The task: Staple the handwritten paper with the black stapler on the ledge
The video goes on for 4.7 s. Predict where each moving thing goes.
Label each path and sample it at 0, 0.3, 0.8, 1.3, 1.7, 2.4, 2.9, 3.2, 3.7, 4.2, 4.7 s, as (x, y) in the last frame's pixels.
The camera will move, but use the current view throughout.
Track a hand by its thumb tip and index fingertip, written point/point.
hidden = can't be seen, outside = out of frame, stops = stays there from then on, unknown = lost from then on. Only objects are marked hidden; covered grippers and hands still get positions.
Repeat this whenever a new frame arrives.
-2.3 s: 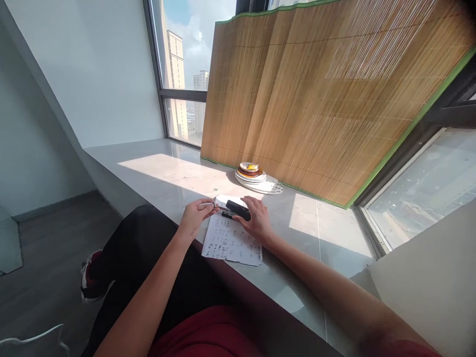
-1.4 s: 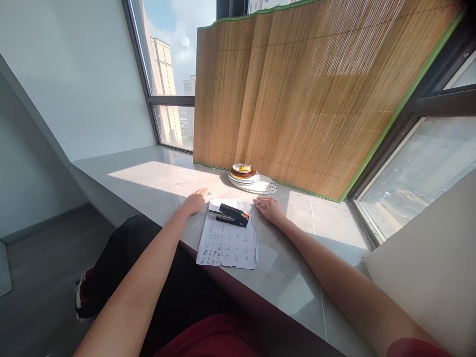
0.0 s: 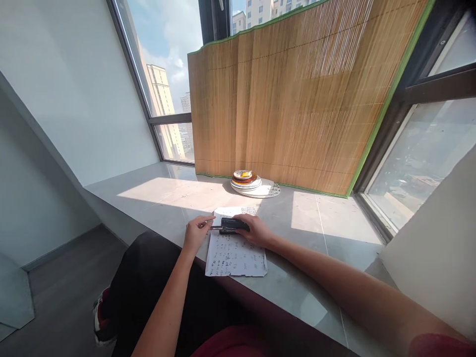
black stapler: (234, 225) (235, 225) (235, 225) (235, 225) (235, 226) (237, 224) (240, 226) (236, 237) (269, 206) (262, 215) (253, 218)
left hand: (212, 220)/(215, 218) (208, 221)/(214, 216) (214, 223)/(219, 218) (214, 224)/(217, 219) (215, 224)/(218, 223) (221, 228)/(223, 226) (226, 234)/(226, 218) (232, 253)/(232, 222) (227, 237)/(228, 232) (245, 243)/(249, 229) unknown
right hand: (237, 231)/(231, 220) (237, 230)/(232, 220) (237, 230)/(231, 219) (237, 230)/(230, 221) (237, 230)/(231, 220) (240, 227)/(235, 218) (244, 229)/(237, 221) (238, 242)/(230, 235) (266, 208)/(265, 201) (259, 219)/(255, 211) (252, 220)/(241, 213)

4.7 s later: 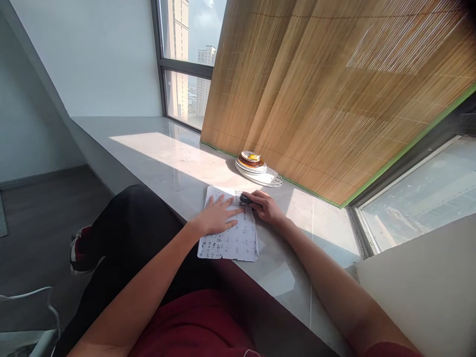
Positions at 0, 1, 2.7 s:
right hand: (251, 203)/(241, 193) (254, 202)/(243, 194) (232, 191)/(230, 187)

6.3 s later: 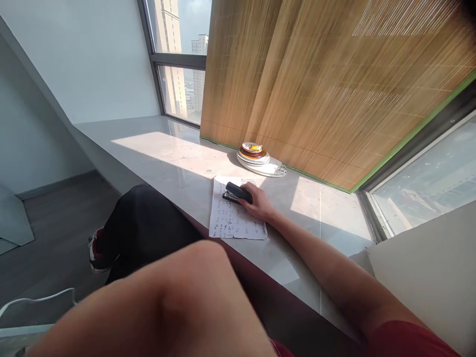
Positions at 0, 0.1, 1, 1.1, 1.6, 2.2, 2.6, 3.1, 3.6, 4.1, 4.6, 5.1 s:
right hand: (240, 199)/(238, 192) (240, 198)/(238, 192) (251, 188)/(258, 200) (251, 188)/(259, 200) (252, 191)/(259, 197) (252, 189)/(258, 199) (252, 192)/(261, 200) (250, 189)/(257, 200) (237, 198)/(235, 192) (239, 202)/(227, 200) (243, 198)/(230, 196) (249, 191)/(238, 189)

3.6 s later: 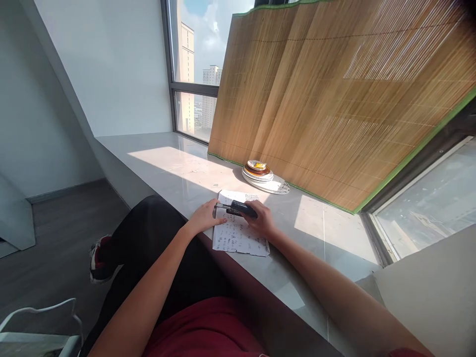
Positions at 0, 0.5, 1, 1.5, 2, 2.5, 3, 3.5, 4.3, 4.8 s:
left hand: (227, 221)/(222, 208) (220, 201)/(222, 198) (222, 202)/(222, 199) (224, 206)/(221, 204) (232, 204)/(230, 199) (240, 215)/(238, 213) (240, 214)/(234, 218) (216, 199)/(214, 206) (216, 188)/(220, 183) (213, 192)/(217, 191)
right hand: (244, 212)/(242, 206) (245, 217)/(233, 214) (250, 213)/(237, 210) (254, 207)/(245, 204) (241, 214)/(242, 208) (239, 219)/(233, 212) (241, 217)/(234, 219) (270, 201)/(268, 202) (266, 201)/(265, 205) (263, 201)/(262, 199)

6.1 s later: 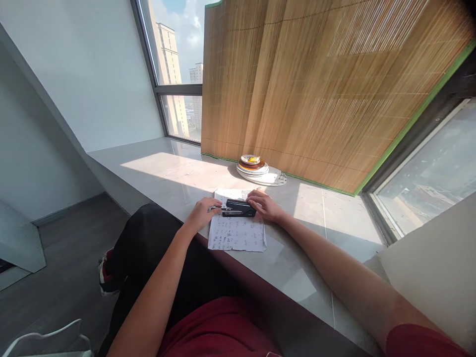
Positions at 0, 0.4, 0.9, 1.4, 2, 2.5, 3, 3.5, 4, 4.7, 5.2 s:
black stapler: (239, 208) (239, 207) (239, 208) (236, 215) (264, 198) (251, 200) (246, 202) (245, 203) (243, 204) (249, 190) (234, 217)
handwritten paper: (237, 222) (237, 222) (237, 222) (240, 225) (228, 229) (224, 231) stops
left hand: (221, 209)/(223, 208) (221, 210)/(223, 209) (214, 210)/(216, 209) (229, 216)/(229, 206) (234, 220)/(236, 211) (243, 225)/(247, 210) unknown
right hand: (250, 202)/(247, 207) (250, 201)/(246, 207) (244, 211)/(240, 204) (235, 217)/(230, 208) (263, 199)/(260, 193) (251, 202)/(244, 194) (249, 203)/(239, 197) (249, 203)/(239, 197) (250, 203)/(239, 199) (260, 190)/(258, 177) (249, 217)/(248, 213)

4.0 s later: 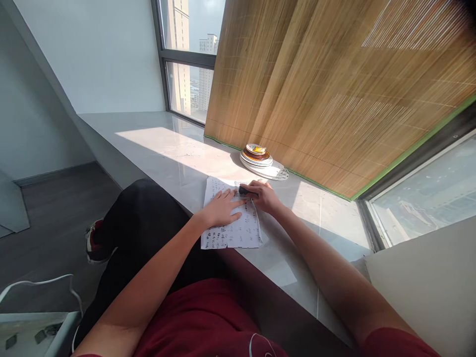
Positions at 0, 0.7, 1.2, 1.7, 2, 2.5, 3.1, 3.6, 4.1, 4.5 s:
black stapler: (249, 191) (261, 176) (242, 204) (240, 203) (240, 203) (240, 203) (240, 203) (246, 191) (252, 190) (247, 192)
left hand: (241, 214)/(246, 200) (241, 202)/(246, 193) (203, 184)/(210, 184) (201, 179)/(206, 182) (189, 175)/(190, 178) (180, 177)/(184, 180) (219, 200)/(222, 194) (220, 200)/(221, 191) stops
right hand: (250, 193)/(239, 187) (263, 181)/(263, 168) (246, 206)/(247, 202) (252, 186)/(255, 183) (234, 181)/(236, 173) (218, 179)/(219, 171) (239, 178)/(238, 175) (242, 199)/(240, 193) (260, 191)/(263, 202) (259, 192)/(265, 200)

